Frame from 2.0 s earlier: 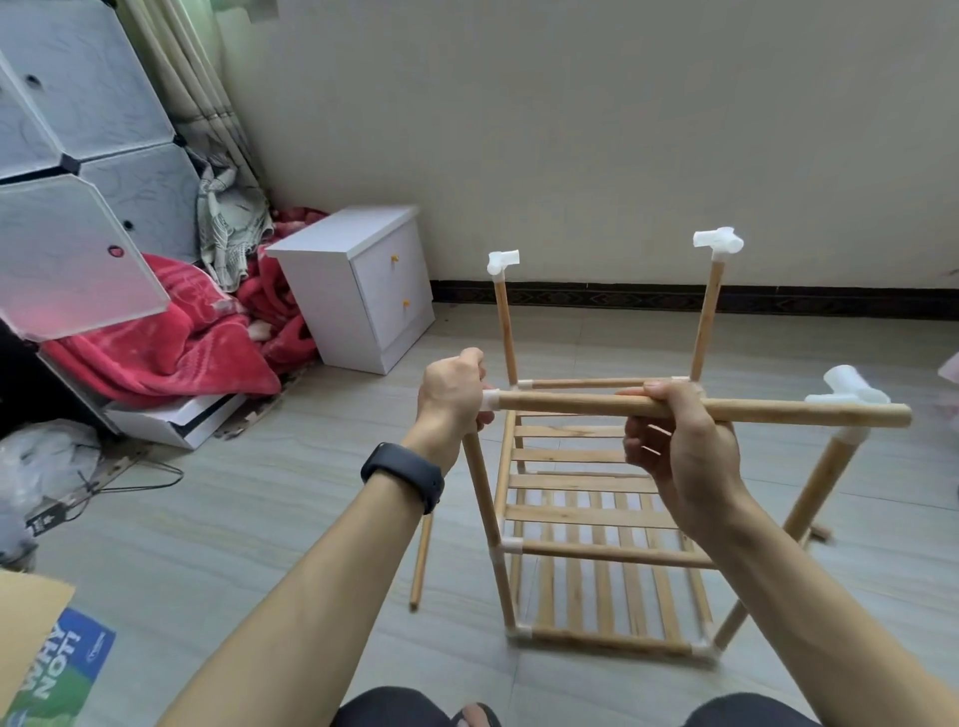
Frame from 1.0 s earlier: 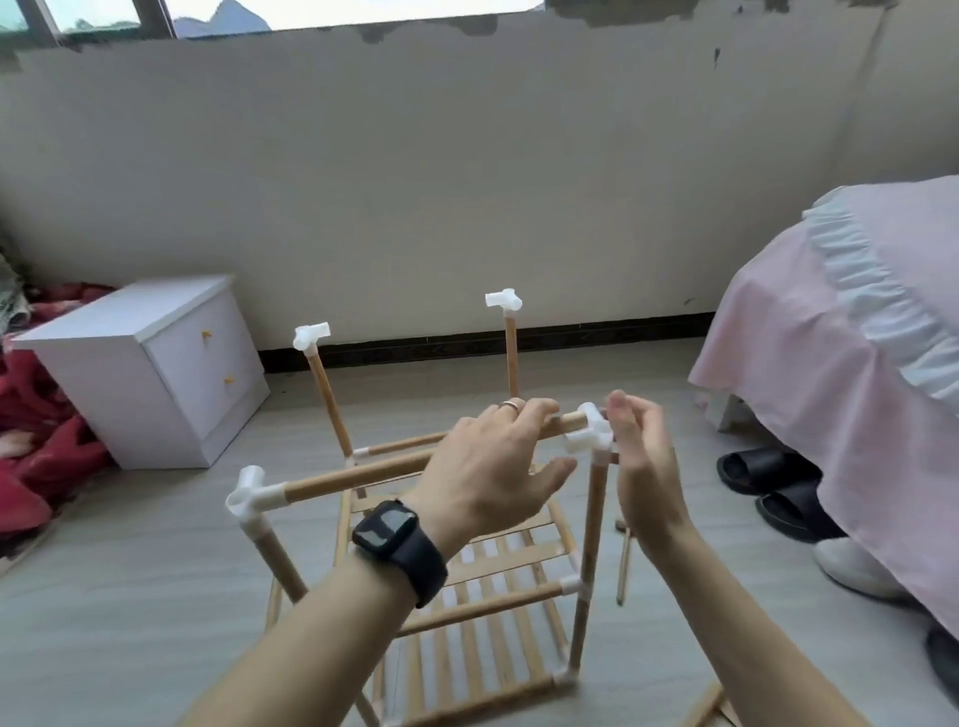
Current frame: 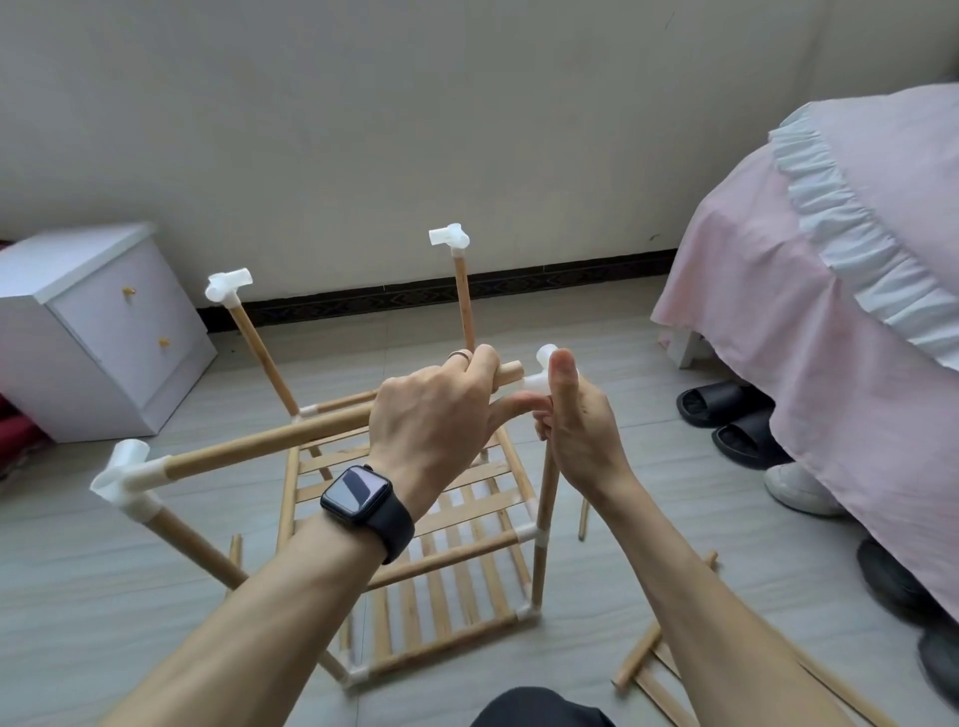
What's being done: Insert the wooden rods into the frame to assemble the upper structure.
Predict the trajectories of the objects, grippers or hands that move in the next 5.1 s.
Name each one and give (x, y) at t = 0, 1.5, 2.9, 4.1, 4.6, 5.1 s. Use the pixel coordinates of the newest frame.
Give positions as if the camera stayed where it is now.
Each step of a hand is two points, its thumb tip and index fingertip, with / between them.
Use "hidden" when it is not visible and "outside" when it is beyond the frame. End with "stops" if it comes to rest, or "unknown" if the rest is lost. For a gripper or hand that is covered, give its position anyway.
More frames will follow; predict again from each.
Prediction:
wooden rack frame with white connectors: (435, 510) (405, 493) (397, 446) (416, 461) (410, 459) (404, 461)
round wooden rod: (360, 417) (396, 407) (494, 272) (374, 241) (356, 244) (340, 245)
left hand: (543, 393)/(482, 379) (161, 421)/(185, 418) (188, 385)/(226, 402) (210, 379)/(238, 405) (197, 364)/(238, 398) (237, 634)/(203, 628)
right hand: (562, 351)/(536, 414) (520, 364)/(526, 395) (523, 321)/(507, 372) (545, 332)/(543, 368) (529, 331)/(529, 369) (296, 595)/(324, 518)

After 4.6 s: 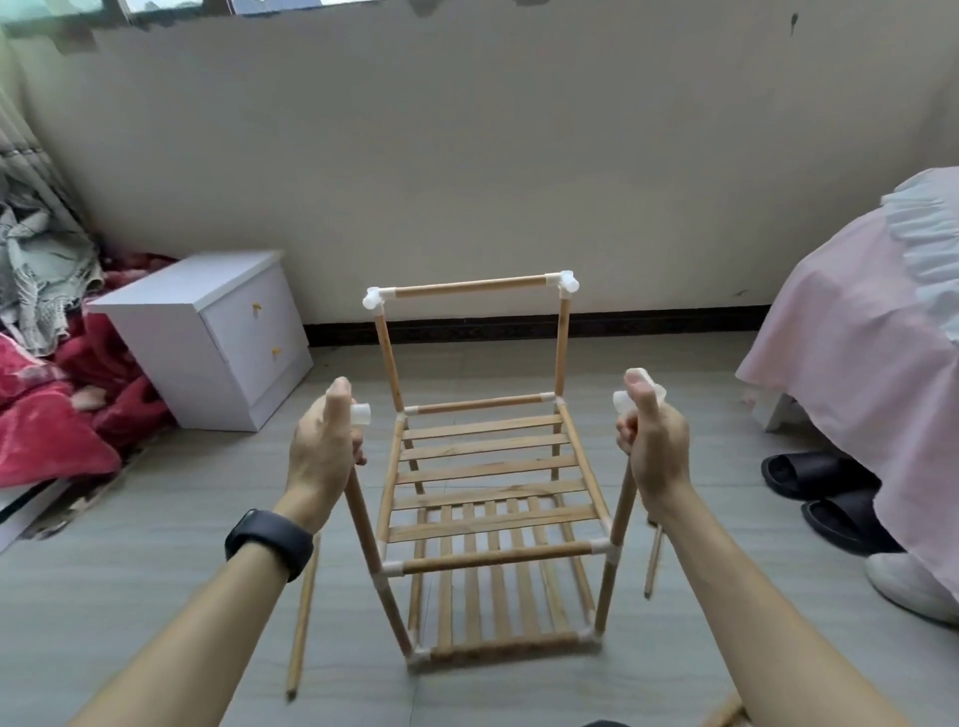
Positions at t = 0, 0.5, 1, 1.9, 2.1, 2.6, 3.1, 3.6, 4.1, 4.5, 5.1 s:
wooden rack frame with white connectors: (491, 483) (481, 484) (481, 484) (481, 484) (481, 484) (472, 486) (464, 492) (458, 494) (505, 493) (501, 494) (493, 487)
round wooden rod: (303, 612) (303, 612) (301, 598) (433, 329) (508, 359) (527, 415) (506, 400) (457, 403) (490, 407) stops
left hand: (344, 375)/(364, 406) (319, 620)/(290, 610) (299, 667)/(285, 661) (262, 373)/(279, 352) (326, 372)/(325, 344) (324, 375)/(345, 402) (321, 380)/(338, 407) (282, 383)/(311, 411) (550, 414)/(530, 387) (570, 399)/(539, 399) (528, 386)/(514, 372)
right hand: (626, 376)/(620, 411) (384, 590)/(410, 525) (336, 562)/(350, 533) (390, 361)/(403, 363) (492, 344)/(466, 358) (515, 396)/(490, 406) (480, 385)/(456, 398) (442, 390)/(426, 407) (672, 360)/(648, 377) (636, 375)/(634, 405) (622, 383)/(618, 409)

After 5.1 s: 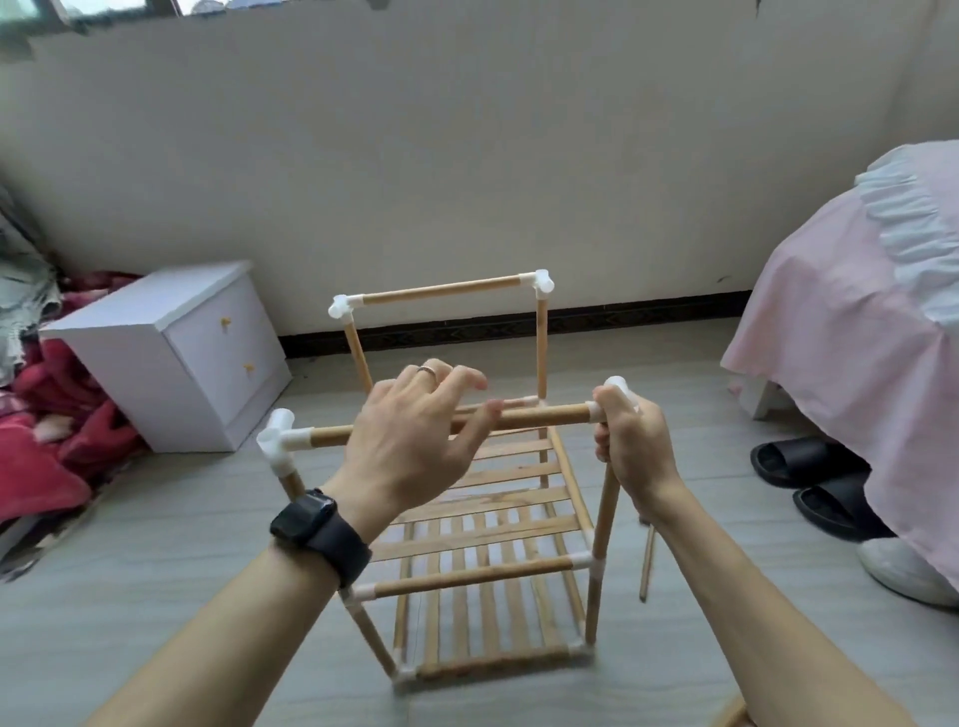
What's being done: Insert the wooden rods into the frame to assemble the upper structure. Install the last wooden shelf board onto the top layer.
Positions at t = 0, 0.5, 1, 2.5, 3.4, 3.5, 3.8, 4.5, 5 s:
wooden rack frame with white connectors: (472, 502) (454, 502) (446, 500) (447, 509) stops
round wooden rod: (453, 424) (450, 423) (433, 424) (418, 434) stops
slatted wooden shelf board: (731, 715) (731, 715) (731, 715) (731, 715) outside outside (895, 722) (459, 63) (271, 255)
left hand: (494, 402)/(480, 385) (280, 422)/(295, 439) (262, 430)/(275, 455) (473, 545)/(468, 508) (545, 560)/(547, 527) (544, 566)/(548, 538) (568, 595)/(542, 597) (309, 237)/(352, 251) (201, 318)/(245, 329)
right hand: (597, 389)/(594, 418) (588, 390)/(593, 422) (575, 379)/(586, 408) (655, 531)/(662, 550) outside outside (785, 620)/(795, 649) (657, 356)/(733, 288) (585, 306)/(552, 353)

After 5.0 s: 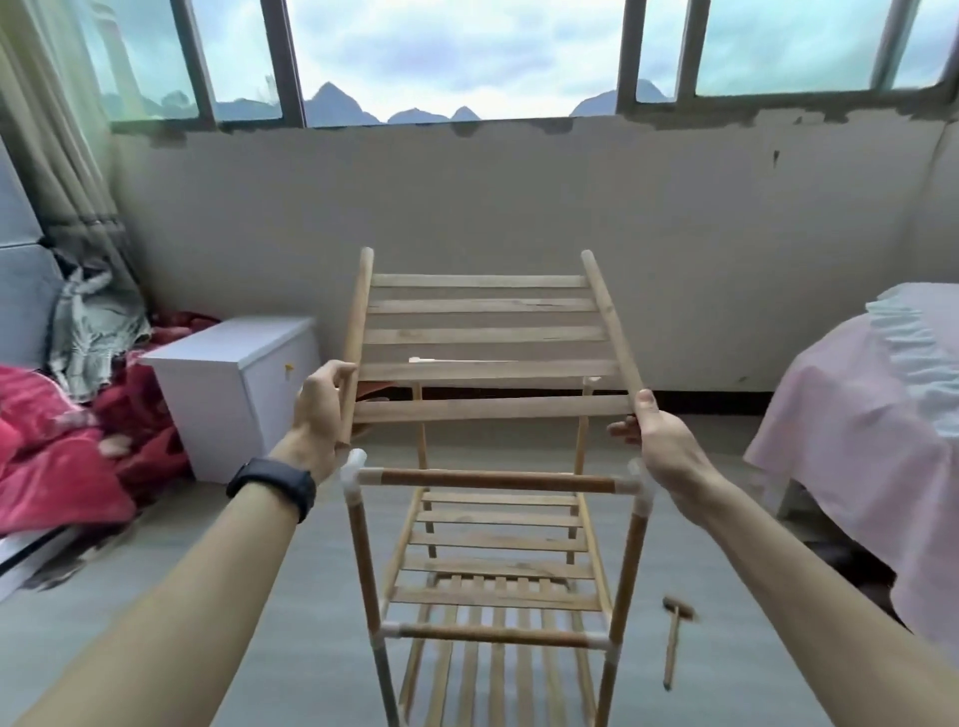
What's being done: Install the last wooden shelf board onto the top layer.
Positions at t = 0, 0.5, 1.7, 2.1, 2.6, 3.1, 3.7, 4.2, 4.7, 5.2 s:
wooden rack frame with white connectors: (498, 567) (498, 567) (498, 567) (498, 567) (498, 567) (427, 573) (456, 590) (472, 605) (481, 606) (480, 608)
round wooden rod: (498, 480) (498, 480) (498, 480) (498, 480) (498, 480) (407, 500) (424, 496) stops
slatted wooden shelf board: (487, 337) (471, 357) (452, 403) (444, 414) (471, 416) (488, 431) (552, 445) (577, 460) (578, 453) (555, 452)
left hand: (351, 366)/(376, 378) (362, 393)/(377, 383) (348, 416)/(362, 402) (348, 433)/(371, 430) (446, 438)/(430, 432) (574, 514)/(542, 510) (581, 511)/(558, 524) (574, 517)/(551, 536) (578, 514)/(553, 523) (573, 511)/(547, 536)
right hand: (644, 390)/(612, 425) (625, 410)/(609, 431) (608, 427)/(594, 435) (610, 430)/(595, 435) (599, 439)/(579, 451) (542, 471)/(540, 480) (560, 476)/(563, 487) (559, 485)/(563, 496) (559, 476)/(567, 488) (560, 463)/(567, 491)

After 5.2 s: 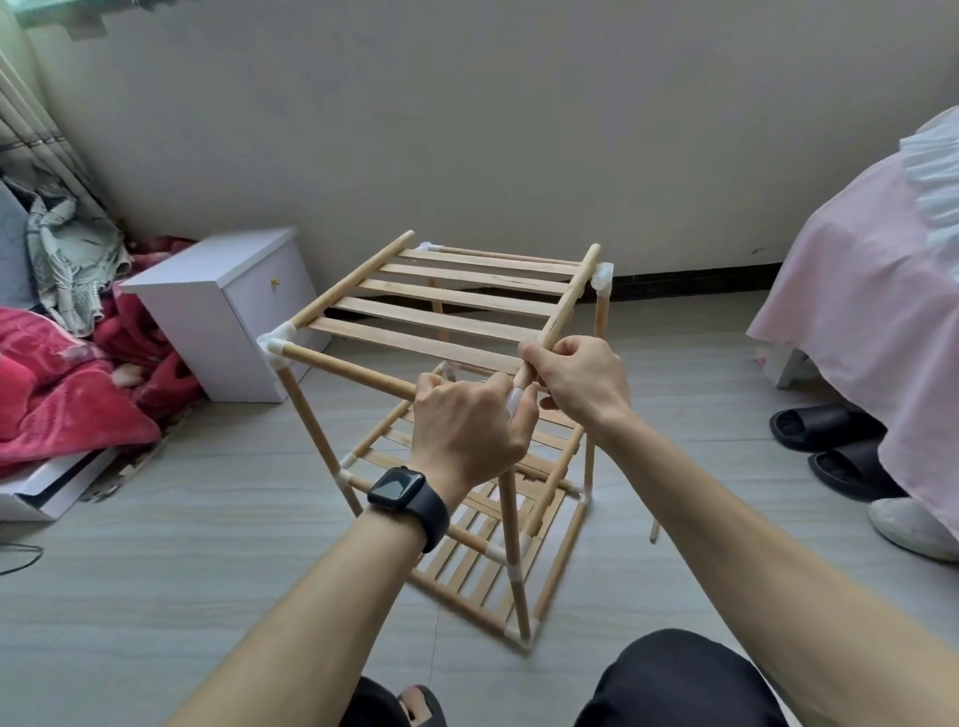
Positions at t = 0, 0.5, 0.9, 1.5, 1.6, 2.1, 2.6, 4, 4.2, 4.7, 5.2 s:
wooden rack frame with white connectors: (468, 487) (464, 492) (471, 487) (478, 493) (476, 490) (513, 444) (506, 449) (411, 433) (414, 451) (436, 466) (434, 474)
round wooden rod: (509, 256) (509, 256) (509, 256) (509, 256) (509, 256) (509, 256) (508, 252) (484, 274) (494, 295) stops
round wooden rod: (382, 381) (378, 382) (378, 380) (395, 373) (403, 368) (507, 379) (499, 377) hidden (246, 339) stops
slatted wooden shelf board: (453, 307) (456, 310) (459, 313) (472, 305) (474, 302) (511, 295) (495, 301) (375, 307) (366, 315) (371, 325) (371, 333)
left hand: (529, 386)/(504, 413) (526, 398)/(502, 426) (524, 393)/(500, 417) (554, 389)/(524, 397) (573, 408)/(541, 383) (436, 388)/(409, 343) (413, 369)/(401, 356) (325, 301)/(308, 276) (496, 368)/(499, 319) (516, 380)/(497, 376) (517, 377)/(489, 386)
right hand: (521, 341)/(531, 369) (526, 353)/(530, 379) (520, 357)/(519, 387) (535, 359)/(529, 393) (557, 350)/(554, 381) (565, 404)/(602, 330) (594, 364)/(595, 346) (503, 357)/(505, 319) (493, 372)/(512, 328) (540, 350)/(525, 376) (525, 351)/(496, 383)

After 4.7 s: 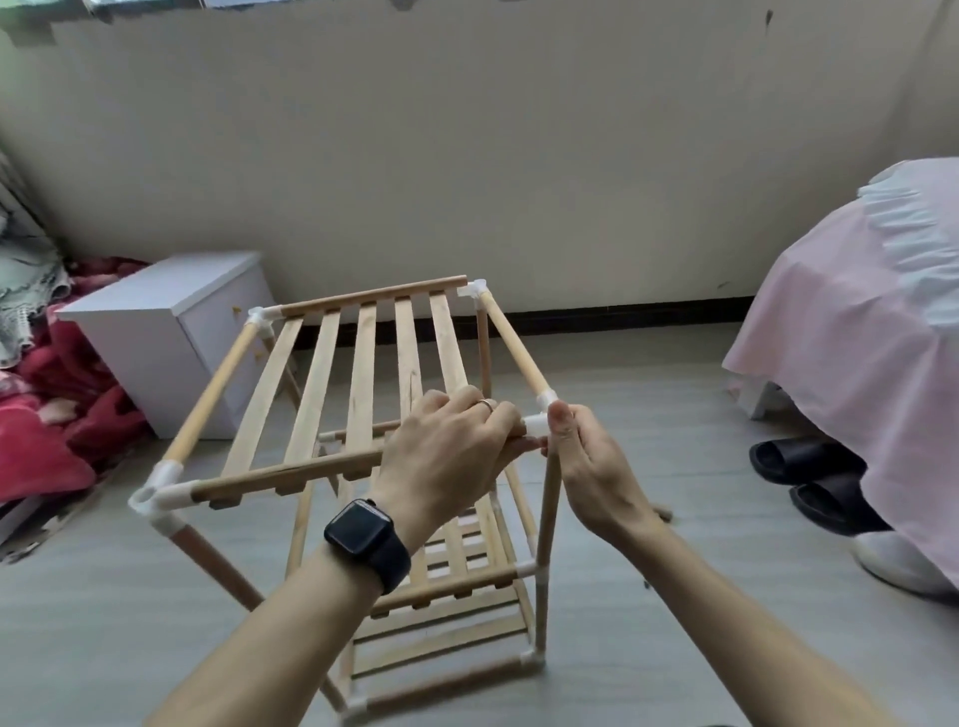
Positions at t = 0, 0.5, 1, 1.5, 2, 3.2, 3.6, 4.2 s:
wooden rack frame with white connectors: (435, 532) (431, 543) (419, 523) (438, 534) (457, 526) (430, 541) (405, 539) (394, 523)
round wooden rod: (514, 345) (514, 345) (472, 409) (469, 439) (452, 456) (452, 456) (402, 460) (397, 445)
round wooden rod: (214, 387) (214, 387) (316, 307) (345, 305) (353, 307) (353, 307) (352, 306) (366, 301)
slatted wooden shelf board: (364, 375) (364, 383) (393, 360) (357, 375) (375, 381) (362, 381) (365, 373) (367, 365)
left hand: (531, 437)/(504, 430) (531, 433)/(497, 441) (315, 434)/(344, 397) (540, 354)/(558, 327) (544, 358)/(547, 358) (514, 398)/(484, 349) (327, 496)/(284, 436) (293, 457)/(278, 428)
right hand: (554, 402)/(535, 428) (538, 404)/(504, 437) (427, 493)/(413, 485) (557, 371)/(537, 400) (574, 391)/(547, 423) (565, 377)/(537, 405) (470, 403)/(486, 375) (500, 406)/(481, 387)

